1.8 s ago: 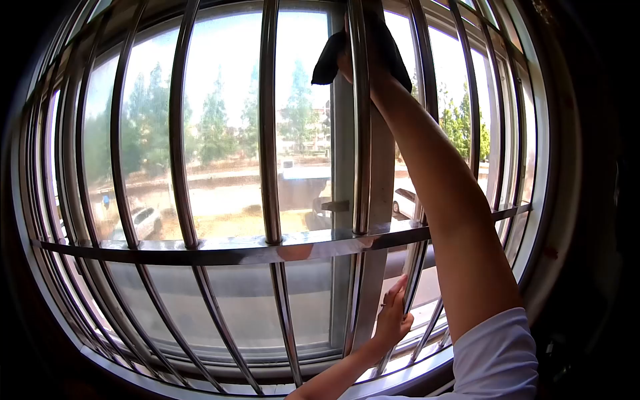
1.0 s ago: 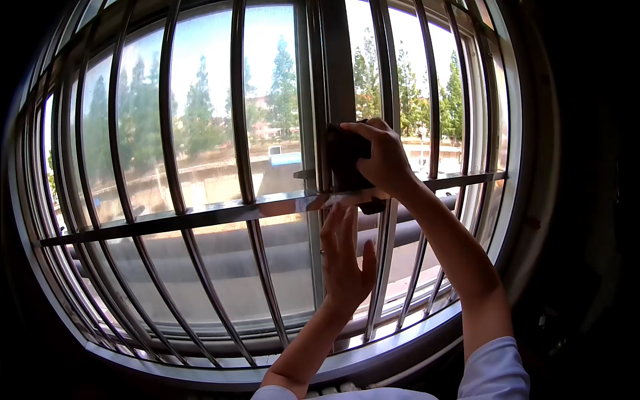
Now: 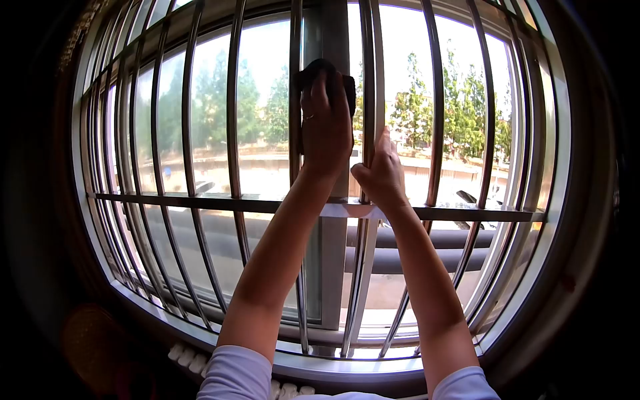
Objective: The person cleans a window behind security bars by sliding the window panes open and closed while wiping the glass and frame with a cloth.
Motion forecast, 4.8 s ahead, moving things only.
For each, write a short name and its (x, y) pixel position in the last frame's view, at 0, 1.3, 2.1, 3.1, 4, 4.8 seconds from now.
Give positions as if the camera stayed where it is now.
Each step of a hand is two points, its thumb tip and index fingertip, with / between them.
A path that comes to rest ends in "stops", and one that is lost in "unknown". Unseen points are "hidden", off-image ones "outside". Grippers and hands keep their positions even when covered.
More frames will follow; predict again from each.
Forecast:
dark cleaning cloth: (326, 82) (315, 73) (333, 123) (338, 82) (334, 126) (339, 117)
sliding window pane: (376, 175) (365, 166) (363, 178) (384, 176) (391, 168) (393, 168)
left hand: (345, 107)/(336, 72) (360, 89)/(346, 55) (336, 135)/(344, 119) (352, 102)/(353, 83) (348, 146)/(349, 114) (342, 116)/(342, 89)
right hand: (360, 166)/(388, 130) (361, 164)/(380, 124) (379, 143)/(366, 128) (397, 130)/(397, 128) (413, 134)/(407, 125) (411, 137)/(409, 137)

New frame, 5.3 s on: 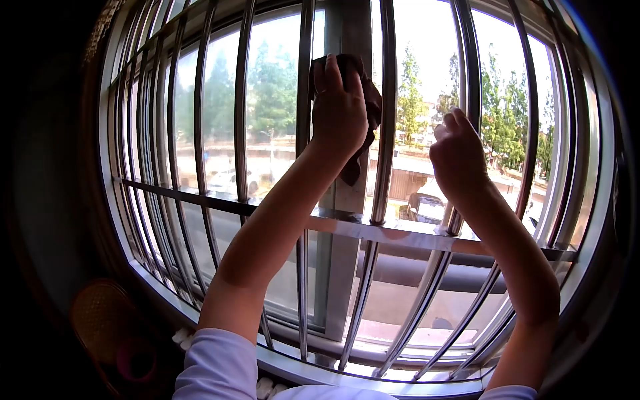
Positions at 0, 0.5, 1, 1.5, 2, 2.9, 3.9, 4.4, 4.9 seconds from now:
dark cleaning cloth: (352, 100) (353, 98) (355, 77) (345, 126) (351, 108) (344, 139) (365, 116) (358, 144) (364, 41)
sliding window pane: (415, 185) (416, 182) (420, 181) (418, 191) (419, 192) (414, 198) (422, 203) (419, 196) (423, 192)
left hand: (353, 98)/(349, 64) (367, 78)/(351, 45) (369, 52)/(358, 21) (362, 129)/(354, 88) (370, 87)/(365, 50) (358, 146)/(378, 97) (383, 78)/(382, 42) (374, 178)/(382, 137) (361, 14)/outside
right hand: (442, 152)/(444, 156) (455, 149)/(447, 139) (465, 158)/(470, 100) (466, 155)/(467, 103) (482, 130)/(482, 112) (458, 149)/(481, 115) (499, 158)/(488, 125) (500, 155)/(486, 123) (501, 161)/(488, 127)

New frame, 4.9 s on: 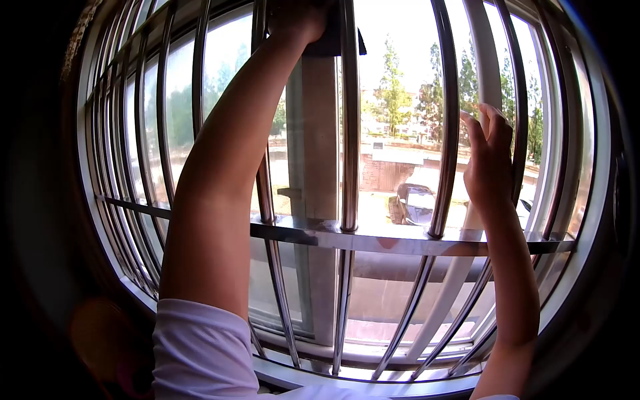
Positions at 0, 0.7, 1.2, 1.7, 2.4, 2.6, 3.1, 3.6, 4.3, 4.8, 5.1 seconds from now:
dark cleaning cloth: (328, 32) (326, 98) (316, 143) (311, 157) (334, 33) (332, 50) (338, 69) (329, 90) (339, 22) (315, 158) (332, 104)
left hand: (323, 3)/outside (339, 81)/(306, 37) (337, 155)/(311, 104) (308, 167)/(313, 133) (323, 5)/outside (332, 29)/outside (347, 60)/(342, 16) (331, 80)/(328, 37) outside (325, 178)/(324, 136) (333, 90)/(329, 46)
right hand: (487, 149)/(469, 112) (486, 149)/(466, 115) (485, 149)/(464, 114) (466, 138)/(468, 126) (495, 153)/(494, 150) (505, 153)/(499, 136) (539, 135)/(533, 123) (498, 150)/(519, 118) (540, 149)/(541, 137) (540, 152)/(537, 139) (541, 155)/(535, 141)

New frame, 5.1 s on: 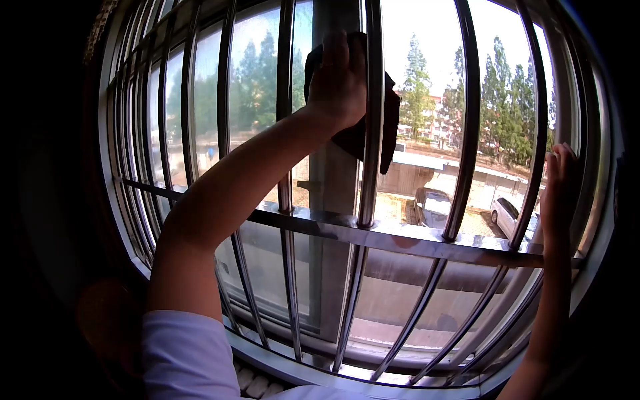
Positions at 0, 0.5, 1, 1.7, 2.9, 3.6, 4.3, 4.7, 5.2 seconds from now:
dark cleaning cloth: (355, 100) (346, 93) (345, 121) (345, 163) (334, 80) (341, 42) (334, 141) (348, 194) (201, 262)
sliding window pane: (415, 195) (421, 191) (418, 196) (427, 195) (416, 197) (423, 191) (367, 179) stops
left hand: (357, 87)/(354, 43) (366, 89)/(349, 45) (359, 98)/(354, 60) (356, 143)/(362, 95) (359, 114)/(365, 73) (380, 56)/(351, 11) (342, 175)/(336, 132) (336, 192)/(342, 170) (205, 236)/(209, 223)
right hand: (557, 165)/(553, 151) (558, 164)/(555, 146) (567, 162)/(563, 139) (592, 193)/(597, 181) (590, 197)/(591, 175) (589, 197)/(589, 176) (586, 195)/(588, 173) (581, 189)/(585, 175) (486, 293)/(491, 285)

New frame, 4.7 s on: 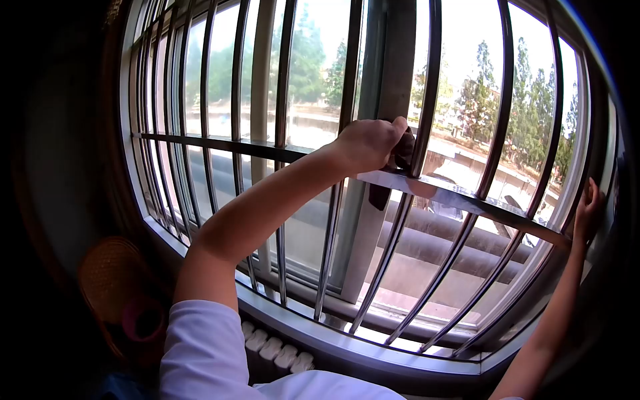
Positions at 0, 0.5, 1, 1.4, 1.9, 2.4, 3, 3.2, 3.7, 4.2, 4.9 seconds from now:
dark cleaning cloth: (396, 155) (244, 210) (159, 226) (177, 198) (172, 150) (209, 172) (193, 117) (190, 163) (185, 93) (210, 64) (200, 43)
left hand: (385, 152)/(393, 133) (256, 182)/(255, 171) (155, 216)/(156, 206) (184, 194)/(185, 183) (180, 138)/(180, 132) (209, 178)/(212, 166) (201, 124)/(200, 112) (195, 167)/(193, 154) (195, 88)/(187, 79) (213, 80)/(210, 63) (211, 51)/(209, 40)
right hand: (587, 191)/(592, 180) (512, 251)/(518, 243) (223, 223)/(217, 206) (236, 197)/(250, 181) (234, 205)/(247, 192) (231, 205)/(246, 194) (233, 205)/(244, 198) (234, 206)/(245, 199) (235, 205)/(246, 204) (240, 208)/(248, 212) (234, 206)/(243, 211)

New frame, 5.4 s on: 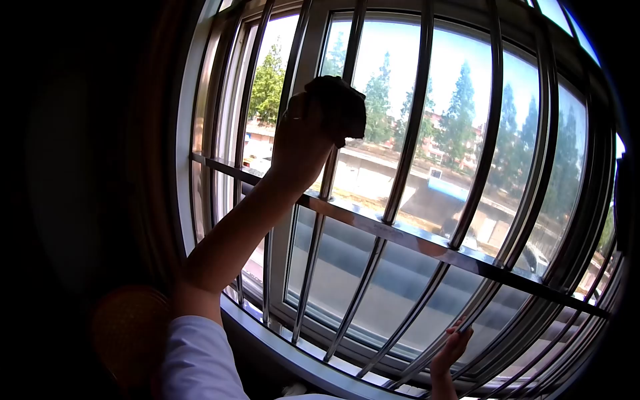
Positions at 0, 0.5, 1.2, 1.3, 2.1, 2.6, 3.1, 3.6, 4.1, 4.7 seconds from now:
dark cleaning cloth: (337, 108) (323, 31) (296, 142) (291, 148) (292, 167) (274, 290) (350, 237) (332, 322) (318, 310) (355, 329)
left hand: (327, 126)/(339, 98) (342, 34)/(335, 20) (306, 172)/(303, 140) (306, 174)/(297, 145) (312, 170)/(296, 152) (288, 288)/(276, 279) (367, 238)/(367, 225) (330, 330)/(341, 316) (338, 325)/(329, 308) (360, 339)/(360, 330)
right hand: (457, 334)/(451, 332) (458, 336)/(459, 327) (456, 335)/(457, 325) (457, 334)/(468, 323) (398, 316)/(423, 302) (399, 316)/(423, 303) (419, 339)/(423, 323) (446, 336)/(467, 322) stops

